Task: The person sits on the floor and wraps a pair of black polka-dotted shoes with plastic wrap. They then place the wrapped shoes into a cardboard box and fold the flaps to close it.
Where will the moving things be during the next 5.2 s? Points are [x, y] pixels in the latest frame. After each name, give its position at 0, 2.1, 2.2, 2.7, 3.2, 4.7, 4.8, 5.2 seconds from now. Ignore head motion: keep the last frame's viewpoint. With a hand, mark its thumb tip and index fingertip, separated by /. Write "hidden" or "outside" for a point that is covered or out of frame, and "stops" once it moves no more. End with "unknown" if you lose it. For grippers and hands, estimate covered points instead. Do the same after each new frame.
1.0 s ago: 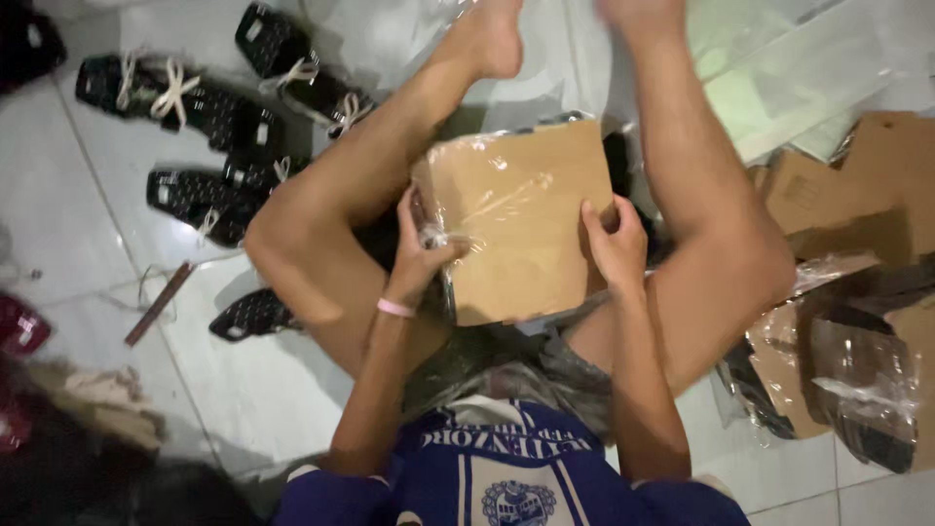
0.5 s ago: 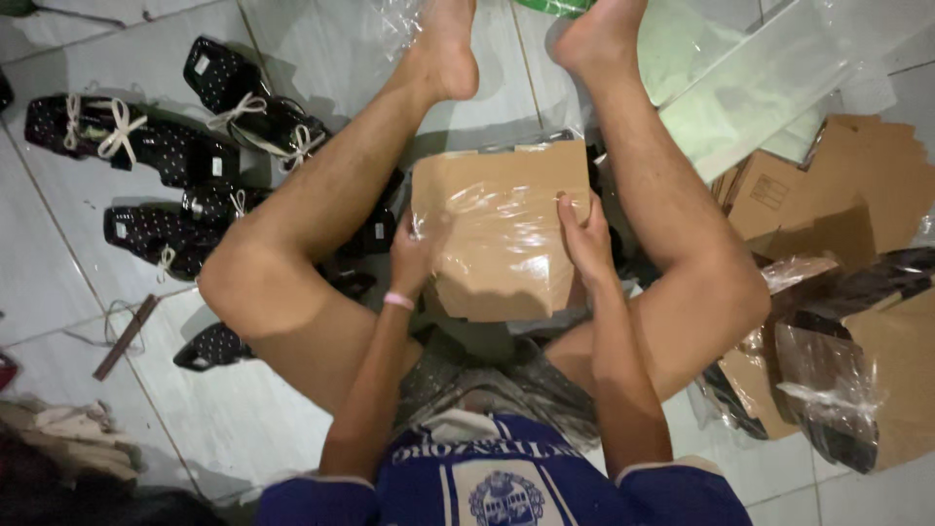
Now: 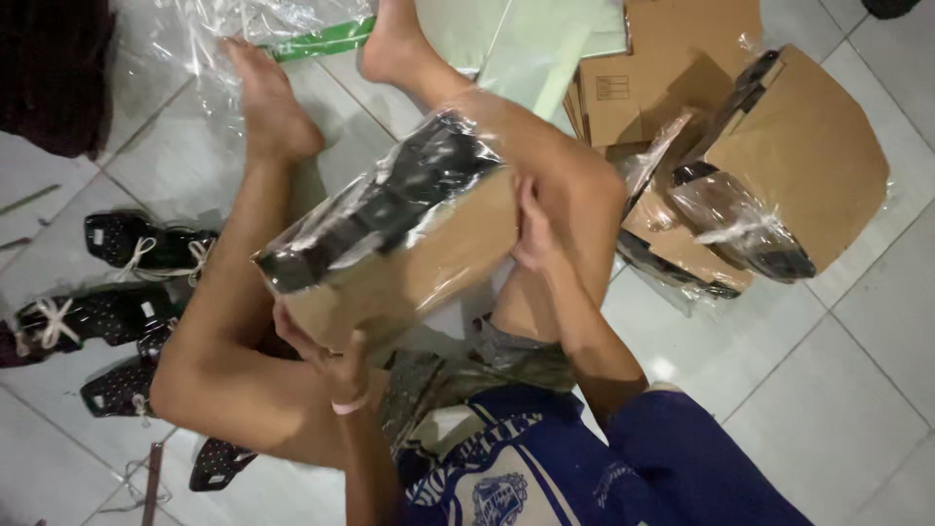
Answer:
plastic-wrapped cardboard shoe package: [392, 234] hidden hidden hidden hidden hidden hidden [782, 12]
clear plastic bag: hidden hidden hidden hidden [181, 32] [178, 394] [238, 349] [345, 268]
left hand: [374, 301]/[288, 270] [518, 278]/[504, 257] [462, 298]/[445, 279] [301, 376]/[275, 368] [271, 391]/[258, 372] [115, 483]/outside [165, 402]/[28, 399] [301, 286]/[303, 263]

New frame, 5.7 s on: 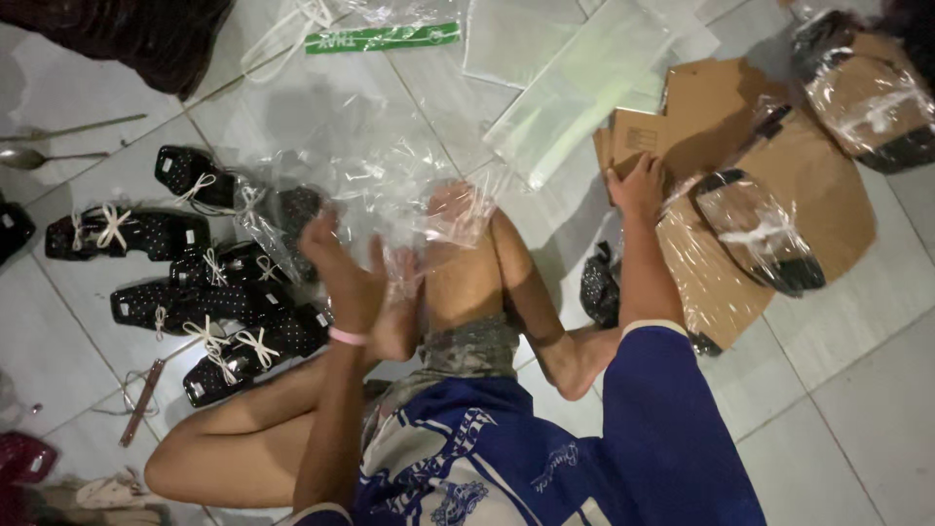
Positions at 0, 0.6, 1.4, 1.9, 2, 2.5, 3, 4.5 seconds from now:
clear plastic bag: [373, 197] [361, 187] [373, 177] [319, 165] stops
flat brown cardboard box blank: [684, 129] [658, 103] [645, 109] [517, 117] [509, 127] [479, 163] [493, 166] [524, 122]
flat brown cardboard box blank: hidden hidden hidden [508, 158] [504, 172] hidden hidden [520, 187]
left hand: [381, 239]/[336, 208] [451, 299]/[436, 274] [435, 290]/[433, 281] [492, 214]/[475, 182] [491, 198]/[467, 165] [437, 234]/[438, 216] [446, 204]/[447, 190] [380, 211]/[382, 194]
right hand: [608, 167]/[648, 145] [601, 151]/[617, 136] [594, 165]/[602, 128] [547, 194]/[541, 153] [527, 209]/[520, 175] [523, 178]/[537, 162] [572, 167]/[583, 177] [554, 174]/[561, 164]

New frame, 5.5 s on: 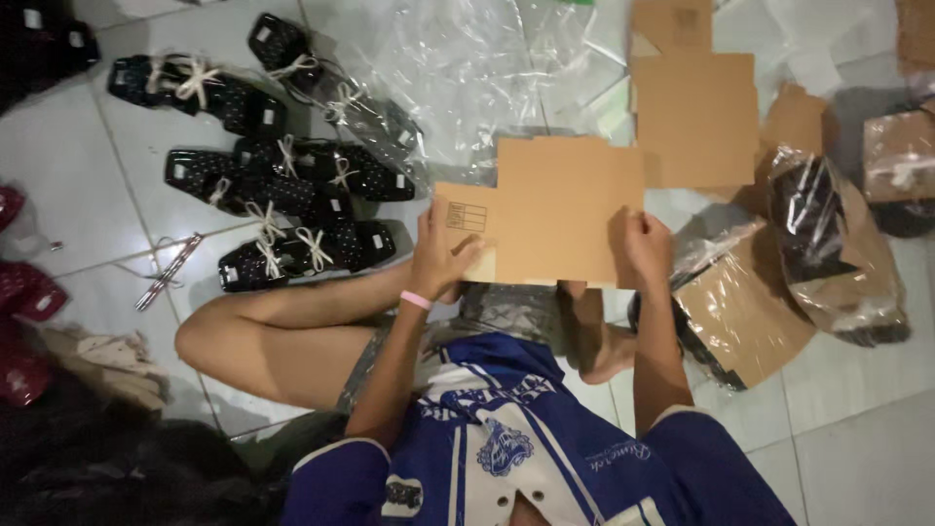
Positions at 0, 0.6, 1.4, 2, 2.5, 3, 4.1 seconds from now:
flat brown cardboard box blank: [555, 212] [594, 211] [621, 237] [653, 152] stops
flat brown cardboard box blank: hidden hidden [581, 165] [488, 241] [474, 209] [435, 225] [483, 225]
left hand: [483, 251]/[439, 199] [526, 327]/[517, 236] [496, 244]/[505, 212] [417, 228]/[419, 204] [385, 231]/[361, 216] [362, 216]/[340, 206] [417, 217]/[423, 213]
right hand: [629, 217]/[645, 217] [613, 240]/[621, 219] [507, 281]/[509, 229] [609, 199]/[623, 141] [537, 194]/[538, 172] [475, 219]/[488, 163] [493, 159]/[520, 136]

